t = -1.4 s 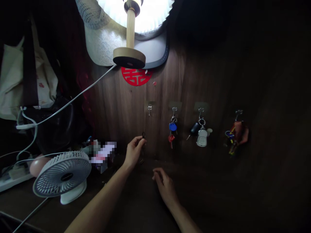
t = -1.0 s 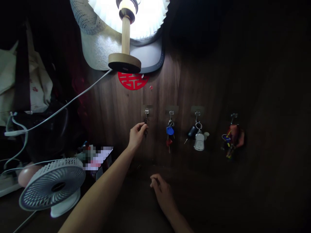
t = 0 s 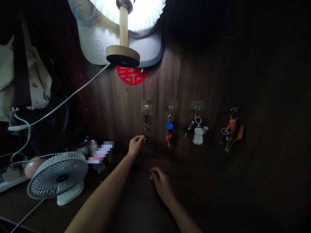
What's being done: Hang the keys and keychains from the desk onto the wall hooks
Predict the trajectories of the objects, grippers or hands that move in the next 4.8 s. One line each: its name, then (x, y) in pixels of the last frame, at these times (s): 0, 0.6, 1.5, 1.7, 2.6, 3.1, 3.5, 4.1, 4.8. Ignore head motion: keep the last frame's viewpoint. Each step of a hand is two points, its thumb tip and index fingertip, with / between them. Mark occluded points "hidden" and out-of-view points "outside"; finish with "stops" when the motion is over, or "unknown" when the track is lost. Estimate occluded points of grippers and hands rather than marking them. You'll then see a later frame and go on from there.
small key ring with yellowish key: hidden hidden (149, 169) (149, 170) (150, 169) (150, 172) (151, 173) (143, 159) (145, 118)
left hand: (145, 135)/(145, 137) (136, 163)/(138, 159) (147, 168)/(146, 171) (149, 168)/(148, 174) (148, 168)/(149, 170) (147, 170)/(148, 167) (149, 171)/(150, 172) (141, 155)/(141, 159) (146, 115)/(145, 112)
right hand: (153, 173)/(150, 173) (152, 172)/(149, 173) (154, 173)/(150, 169) (153, 174)/(149, 166) (153, 171)/(151, 169) (153, 171)/(152, 166) (154, 171)/(153, 165) (154, 171)/(153, 165) (154, 173)/(151, 168)

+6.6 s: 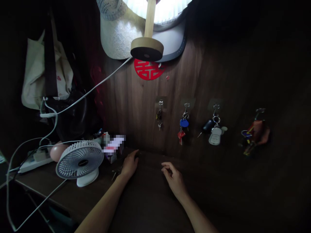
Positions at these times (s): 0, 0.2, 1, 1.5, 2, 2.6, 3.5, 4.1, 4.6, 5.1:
small metal key ring with key: hidden hidden (157, 166) (158, 166) (158, 166) (156, 168) (164, 167) (161, 165) stops
left hand: (136, 158)/(139, 150) (139, 159)/(141, 153) (157, 162)/(157, 164) (157, 162)/(157, 165) (155, 162)/(156, 165) (154, 161)/(154, 164) (165, 173)/(163, 167) (161, 168)/(163, 168) (160, 167)/(160, 165) (157, 164)/(157, 165)
right hand: (164, 168)/(162, 165) (164, 168)/(161, 166) (162, 170)/(161, 162) (158, 174)/(158, 163) (159, 172)/(160, 163) (159, 171)/(159, 171) (169, 164)/(168, 164) (165, 166)/(164, 161) stops

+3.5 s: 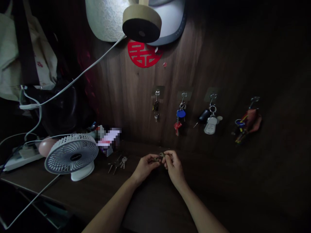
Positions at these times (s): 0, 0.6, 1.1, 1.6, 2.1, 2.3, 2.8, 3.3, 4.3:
small metal key ring with key: (161, 157) (158, 156) (157, 157) (156, 156) (158, 158) (157, 161) (154, 150) (154, 117) (156, 109)
left hand: (162, 163)/(160, 158) (158, 158)/(159, 158) (156, 158)/(157, 156) (154, 155)/(154, 156) (157, 160)/(157, 159) (156, 161)/(158, 161) (152, 146)/(154, 148) (153, 111)/(153, 113) (152, 120)/(153, 116)
right hand: (166, 154)/(164, 154) (162, 157)/(161, 151) (162, 157)/(162, 151) (160, 157)/(161, 150) (162, 157)/(163, 150) (160, 160)/(160, 153) (164, 156)/(163, 151) stops

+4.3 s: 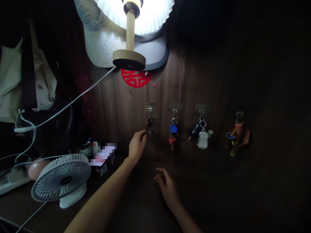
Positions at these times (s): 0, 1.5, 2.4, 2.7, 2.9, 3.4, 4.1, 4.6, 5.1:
left hand: (145, 136)/(146, 131) (148, 194)/(148, 179) (152, 183)/(155, 176) (156, 185)/(156, 179) (154, 181)/(156, 179) (148, 174)/(151, 177) (148, 176)/(150, 185) (148, 176)/(151, 177) (148, 177)/(148, 177)
right hand: (158, 175)/(156, 171) (158, 175)/(155, 172) (157, 175)/(155, 170) (157, 173)/(156, 170) (157, 173)/(156, 169) (155, 177)/(154, 170) (154, 177)/(150, 175) (156, 175)/(156, 170) (155, 176)/(155, 171)

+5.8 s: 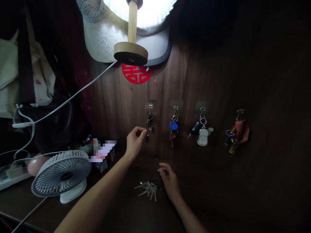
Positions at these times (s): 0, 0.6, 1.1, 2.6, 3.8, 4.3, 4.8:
metal key ring with silver key: (147, 135) (151, 122) (151, 121) (150, 123) stops
left hand: (146, 130)/(146, 132) (148, 115)/(148, 116) (149, 130)/(149, 120) (150, 186)/(153, 180) (154, 181)/(154, 178) (152, 177)/(151, 176) (150, 176)/(150, 174)
right hand: (161, 169)/(159, 166) (161, 170)/(158, 167) (161, 170)/(159, 167) (161, 183)/(156, 173) (157, 172)/(157, 165) (153, 180)/(152, 168) (157, 175)/(156, 166)

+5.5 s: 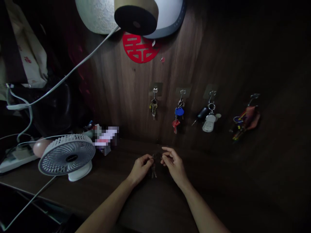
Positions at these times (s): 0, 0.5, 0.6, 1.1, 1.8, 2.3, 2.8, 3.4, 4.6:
thin key ring with single key: (157, 157) (157, 162) (157, 162) (155, 161) (156, 159) (151, 159) (144, 131) (154, 104) (153, 108)
left hand: (153, 159)/(154, 164) (153, 160)/(153, 161) (152, 159)/(153, 160) (151, 158)/(151, 160) (151, 157)/(154, 157) (150, 155)/(150, 156) (144, 127)/(144, 128) (151, 98)/(152, 98) (139, 145)/(142, 144)
right hand: (163, 155)/(162, 149) (162, 155)/(162, 150) (163, 155)/(163, 150) (160, 158)/(157, 156) (159, 157)/(159, 151) (159, 157)/(159, 150) (160, 157)/(159, 152) (161, 157)/(158, 154) (160, 158)/(157, 157)

